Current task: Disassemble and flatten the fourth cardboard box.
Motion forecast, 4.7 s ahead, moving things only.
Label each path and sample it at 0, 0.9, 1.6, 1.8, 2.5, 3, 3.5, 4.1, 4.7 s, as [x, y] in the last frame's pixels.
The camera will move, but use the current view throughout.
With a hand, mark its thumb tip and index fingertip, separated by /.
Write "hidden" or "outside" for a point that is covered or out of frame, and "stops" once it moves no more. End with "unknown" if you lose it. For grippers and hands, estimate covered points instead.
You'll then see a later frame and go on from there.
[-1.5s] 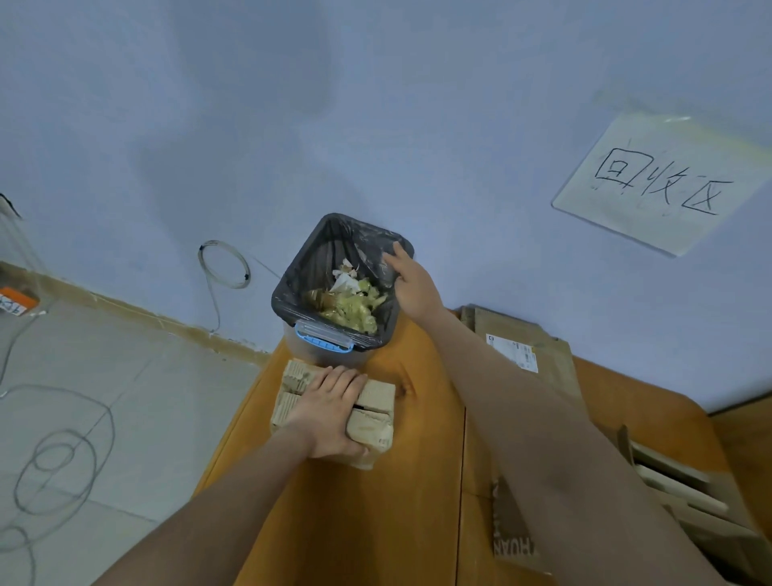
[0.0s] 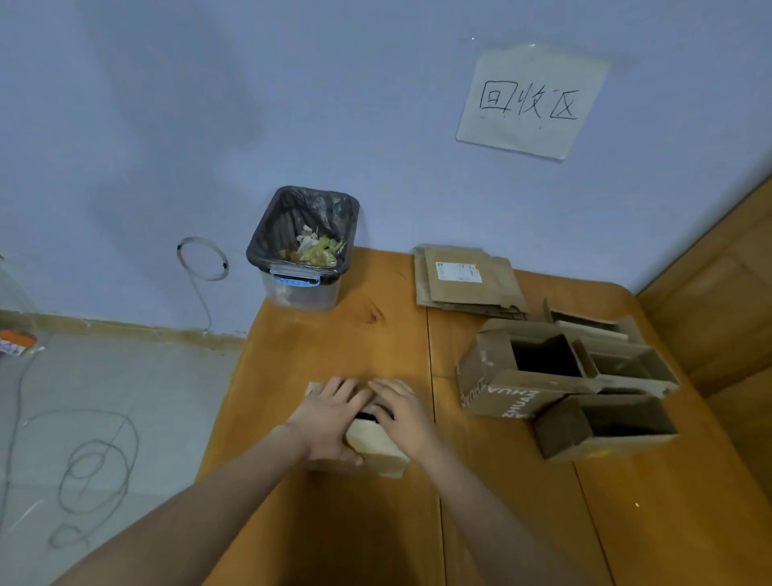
small plain brown cardboard box: [356, 431] [357, 435] [348, 409] [348, 406] [356, 409] [368, 402] [363, 405] [359, 426] [346, 463]
left hand: [365, 457]/[370, 388] [361, 477]/[370, 384] [351, 469]/[354, 377] [351, 464]/[349, 384] [336, 417]/[310, 363] [370, 423]/[347, 335] [355, 411]/[357, 343] [317, 428]/[334, 412] [350, 408]/[359, 368]
right hand: [373, 402]/[370, 378] [369, 457]/[373, 414] [364, 406]/[365, 365] [364, 404]/[365, 364] [404, 398]/[403, 361] [397, 393]/[412, 347] [379, 418]/[374, 350] [401, 415]/[359, 379] [402, 422]/[388, 389]

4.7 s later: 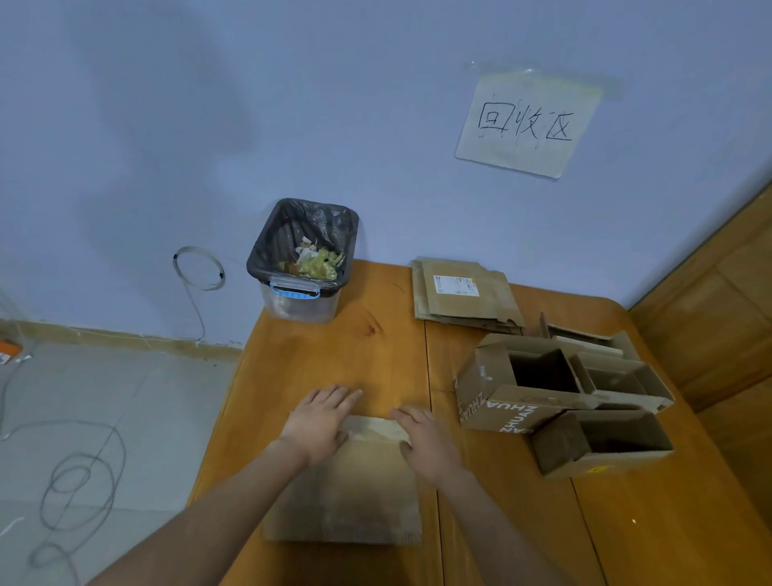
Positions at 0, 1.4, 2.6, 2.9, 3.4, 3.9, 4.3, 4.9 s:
small plain brown cardboard box: [346, 480] [347, 471] [351, 472] [391, 447] [584, 397] [642, 284] [619, 232] [580, 224]
left hand: [351, 424]/[360, 382] [333, 483]/[318, 436] [316, 470]/[307, 445] [354, 447]/[343, 419] [529, 388]/[505, 356] [588, 277]/[565, 247] [567, 229]/[555, 217] [549, 222]/[536, 210]
right hand: [403, 438]/[388, 404] [374, 477]/[390, 444] [400, 459]/[409, 446] [438, 440]/[449, 417] [631, 380]/[641, 351] [685, 273]/[696, 251] [660, 224]/[665, 208] [604, 219]/[603, 208]

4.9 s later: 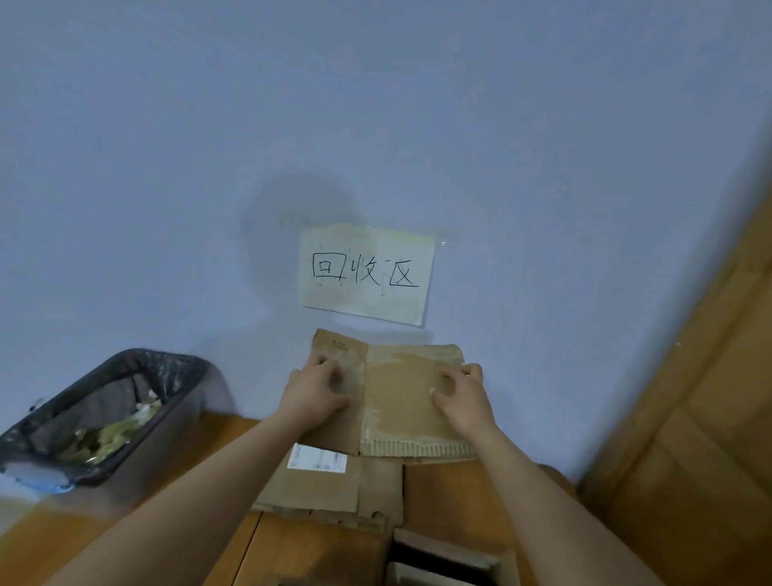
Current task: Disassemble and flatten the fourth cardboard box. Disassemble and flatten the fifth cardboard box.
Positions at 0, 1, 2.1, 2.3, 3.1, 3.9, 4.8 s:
small plain brown cardboard box: [388, 398] [339, 464] [335, 460] stops
left hand: [348, 394]/[339, 377] [323, 472]/[306, 441] [351, 573]/[348, 502] outside/[343, 557] outside/[262, 581] outside outside
right hand: [432, 387]/[441, 370] [367, 462]/[380, 444] [347, 516]/[364, 498] outside/[346, 543] outside/[266, 585] outside outside

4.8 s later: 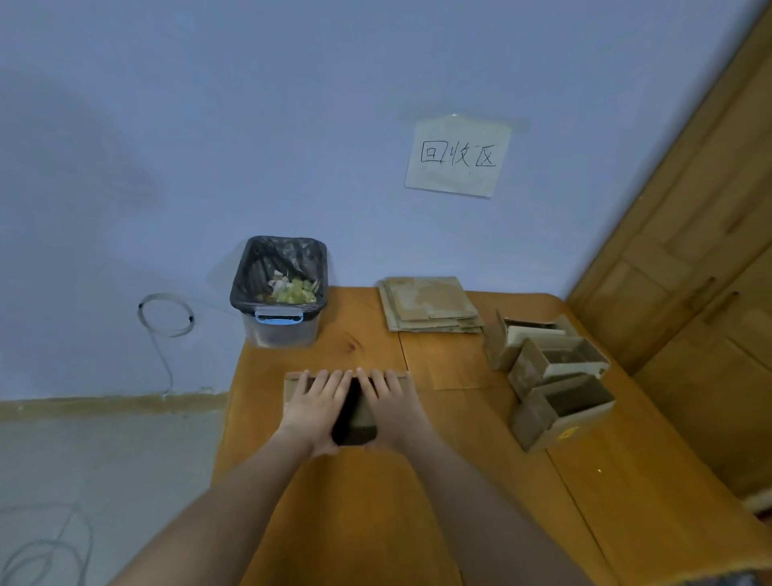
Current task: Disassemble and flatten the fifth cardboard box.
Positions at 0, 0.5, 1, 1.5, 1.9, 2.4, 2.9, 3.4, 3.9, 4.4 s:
ZHUAN cardboard box with orange and white labels: [350, 410] [350, 447] [348, 446] [340, 448] [347, 452] [341, 396] [354, 402] [362, 401] [351, 400] [351, 400]
left hand: [344, 440]/[346, 365] [356, 476]/[344, 421] [351, 460]/[341, 436] [321, 423]/[299, 390] [319, 417]/[298, 388] [332, 351]/[321, 306] [395, 396]/[389, 392] [352, 383]/[371, 374] [352, 380]/[366, 386] [361, 374]/[371, 370]
right hand: [358, 443]/[363, 369] [356, 474]/[360, 429] [355, 454]/[355, 435] [333, 436]/[331, 382] [321, 432]/[315, 377] [326, 373]/[344, 312] [388, 409]/[392, 376] [404, 411]/[393, 399] [393, 385]/[376, 373] [394, 388]/[379, 381]

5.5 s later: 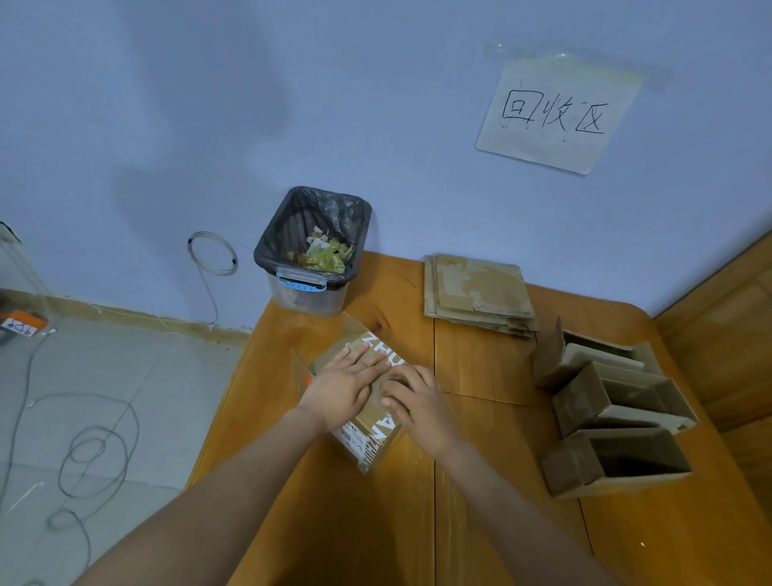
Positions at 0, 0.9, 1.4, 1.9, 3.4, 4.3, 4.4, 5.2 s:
ZHUAN cardboard box with orange and white labels: [356, 393] [355, 394] [355, 394] [354, 394] [355, 394] [357, 396] [358, 395] [400, 414]
left hand: [371, 376]/[389, 352] [371, 376]/[388, 353] [372, 378]/[389, 357] [371, 376]/[389, 353] [369, 375]/[389, 353] [370, 375]/[391, 354] [371, 375]/[391, 354] [398, 362]/[394, 335]
right hand: [385, 394]/[382, 391] [385, 396]/[381, 392] [388, 395]/[382, 394] [382, 396]/[378, 398] [399, 393]/[402, 403] [429, 411]/[426, 424] [430, 415]/[420, 418] [439, 347]/[435, 366]

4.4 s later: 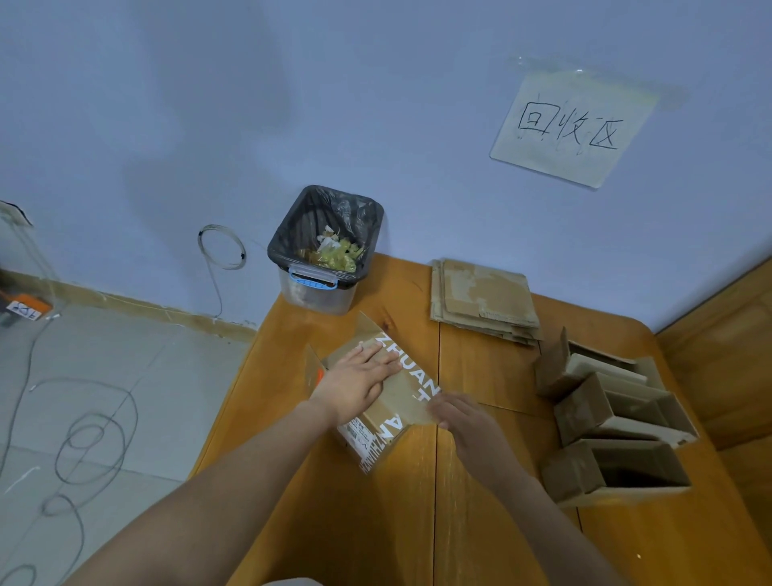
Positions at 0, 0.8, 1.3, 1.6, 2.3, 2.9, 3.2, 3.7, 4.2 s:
ZHUAN cardboard box with orange and white labels: [368, 393] [410, 413] [417, 443] [388, 437] [392, 442] [391, 441] [394, 441] [396, 443] [401, 444]
left hand: [380, 374]/[401, 354] [410, 362]/[406, 335] [431, 407]/[442, 354] [375, 399]/[391, 367] [342, 441]/[355, 396] [344, 436]/[354, 393] [346, 435]/[352, 391] [351, 434]/[356, 380] [376, 471]/[363, 377]
right hand: [439, 415]/[428, 418] [453, 349]/[448, 367] [426, 350]/[424, 363] [389, 357]/[388, 373] [358, 404]/[354, 412] [395, 403]/[391, 410] [362, 417]/[374, 413] [375, 437]/[342, 411] [373, 431]/[344, 406]

